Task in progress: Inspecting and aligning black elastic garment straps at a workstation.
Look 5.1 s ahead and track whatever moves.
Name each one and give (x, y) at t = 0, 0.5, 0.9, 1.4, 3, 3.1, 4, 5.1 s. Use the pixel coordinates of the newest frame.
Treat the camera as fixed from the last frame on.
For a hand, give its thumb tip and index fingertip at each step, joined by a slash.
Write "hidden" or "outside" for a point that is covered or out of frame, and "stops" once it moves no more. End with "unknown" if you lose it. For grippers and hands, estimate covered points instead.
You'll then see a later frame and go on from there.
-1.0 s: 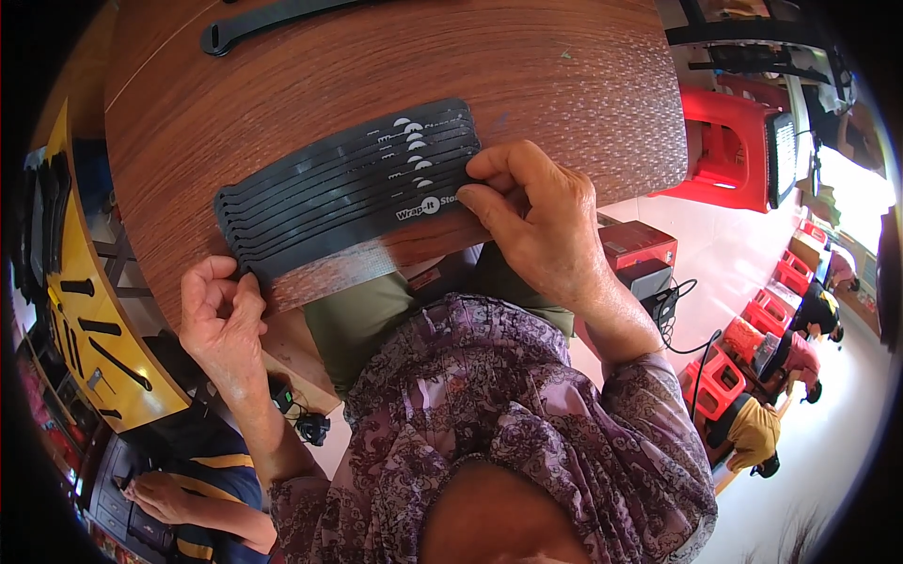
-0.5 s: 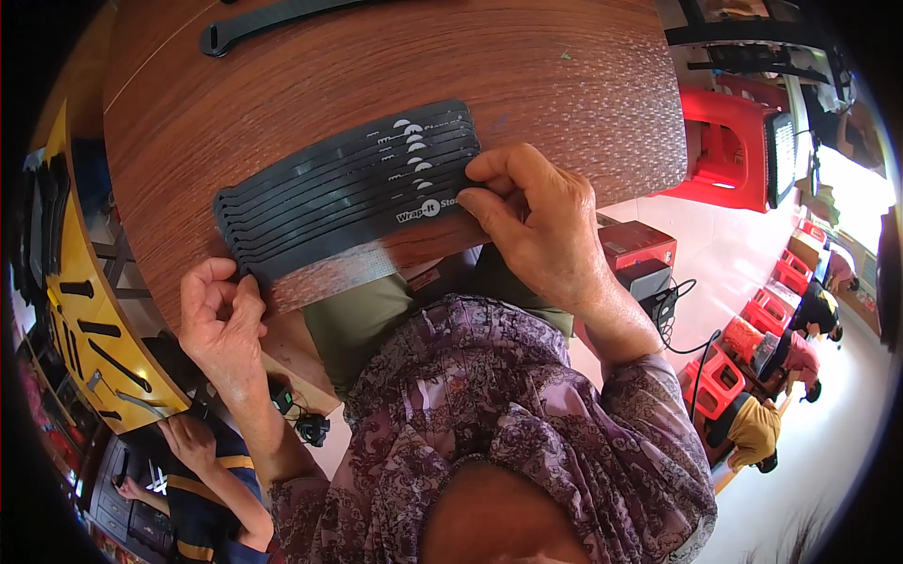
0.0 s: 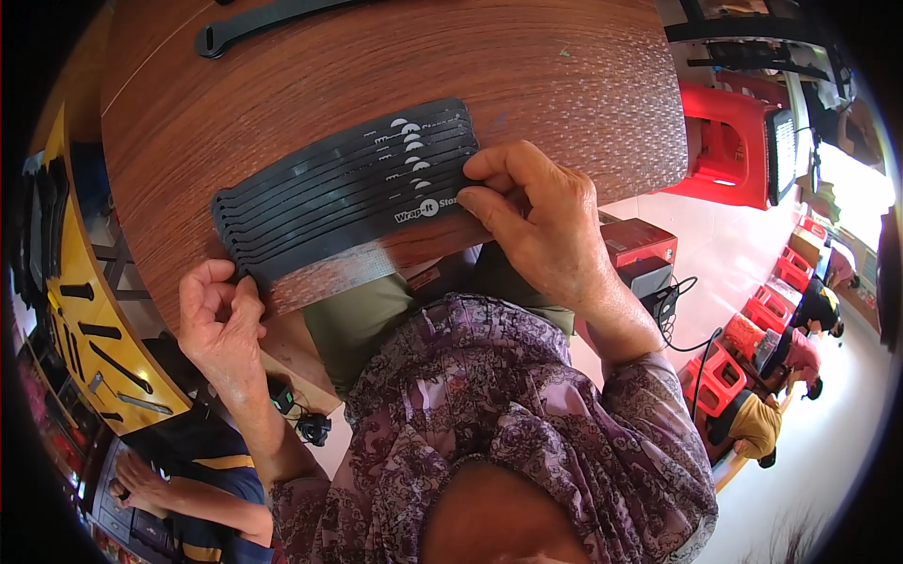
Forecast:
stack of overlapping black straps: (343, 192) (345, 191) (349, 187) (352, 185) (330, 204) (318, 205) (333, 177) (363, 178)
right hand: (469, 195)/(479, 167) (474, 196)/(484, 164) (470, 198)/(486, 153) (469, 200)/(484, 154) (378, 281)/(368, 152) (385, 286)/(378, 155) (420, 231)/(422, 127) (573, 212)/(602, 171)

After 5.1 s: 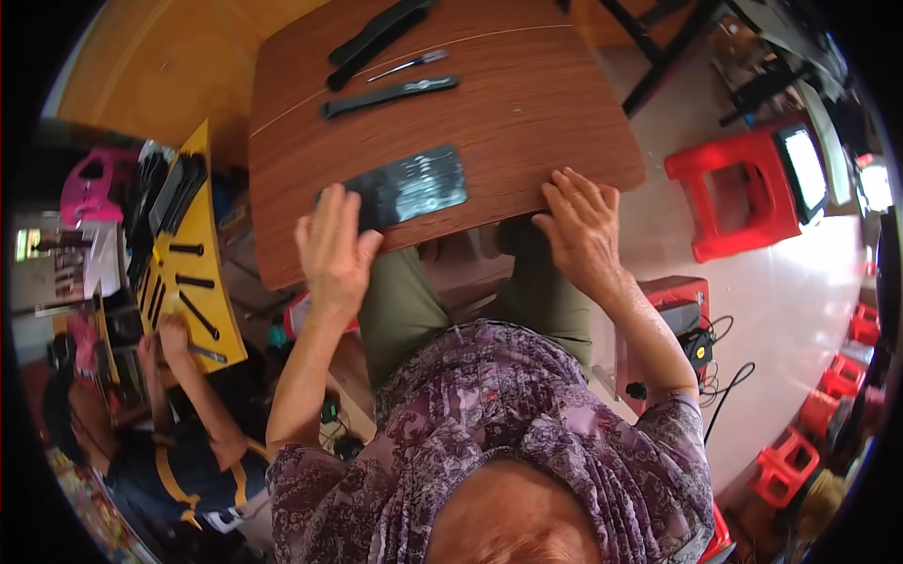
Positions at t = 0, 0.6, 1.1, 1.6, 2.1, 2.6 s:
stack of overlapping black straps: (397, 190) (385, 198) (390, 198) (390, 200) (389, 199) (373, 185)
left hand: (379, 241)/(350, 197) (341, 223)/(315, 192) (339, 219)/(320, 209) (335, 219)/(319, 219) (334, 213)/(326, 209) (317, 177)/(308, 164)
right hand: (540, 217)/(548, 179) (445, 191)/(446, 138) (446, 195)/(450, 135) (443, 197)/(445, 139) (445, 197)/(447, 137) (446, 187)/(449, 135)

